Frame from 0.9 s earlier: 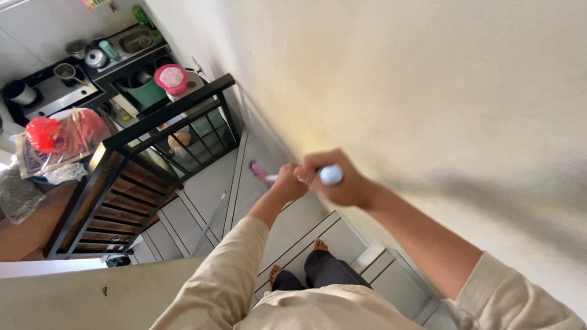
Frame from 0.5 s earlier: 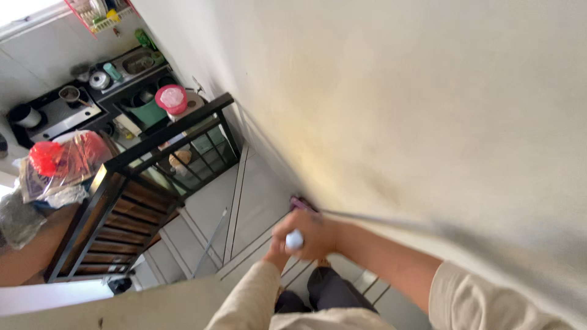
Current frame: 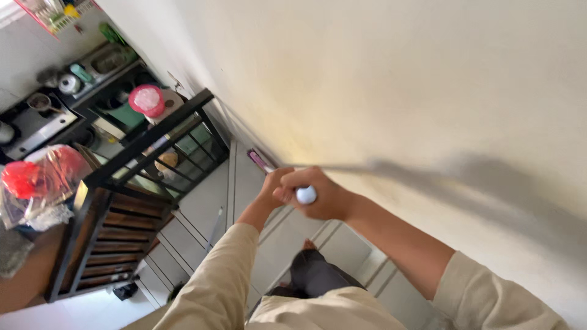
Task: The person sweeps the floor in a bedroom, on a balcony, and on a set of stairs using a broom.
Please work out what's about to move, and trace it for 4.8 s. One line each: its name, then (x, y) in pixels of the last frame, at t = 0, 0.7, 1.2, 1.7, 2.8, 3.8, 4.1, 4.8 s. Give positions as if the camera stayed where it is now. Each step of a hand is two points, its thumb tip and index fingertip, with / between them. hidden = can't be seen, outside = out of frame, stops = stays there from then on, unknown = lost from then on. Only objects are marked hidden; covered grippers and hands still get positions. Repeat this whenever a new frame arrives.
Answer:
pink and purple broom with pale blue handle: (272, 172) (283, 177) (260, 149) (227, 128) (239, 136) stops
mop with orange head and pale handle: (214, 234) hidden hidden hidden outside (222, 301) (233, 301) (212, 308)
left hand: (297, 184)/(296, 180) (298, 180)/(295, 168) (281, 143)/(273, 142) (249, 106)/(238, 109) (264, 275)/(256, 264) (263, 258)/(260, 265) (277, 271)/(273, 276) (223, 288)/(226, 300)
right hand: (276, 198)/(295, 203) (284, 158)/(291, 163) (287, 156)/(290, 138) (285, 165)/(284, 152) (305, 257)/(301, 253) (304, 247)/(299, 246) (306, 250)/(301, 252) (287, 220)/(284, 224)

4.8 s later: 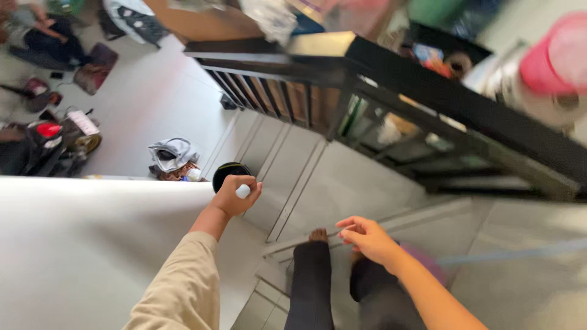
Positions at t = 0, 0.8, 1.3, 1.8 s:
mop with orange head and pale handle: (240, 190) (244, 177) (247, 175) (295, 167)
left hand: (260, 189)/(251, 197) (262, 163)/(257, 170) (261, 156)/(255, 156) (289, 176)/(264, 165)
right hand: (345, 236)/(339, 232) (313, 190)/(307, 192) (302, 156)/(300, 167) (318, 163)/(322, 163)

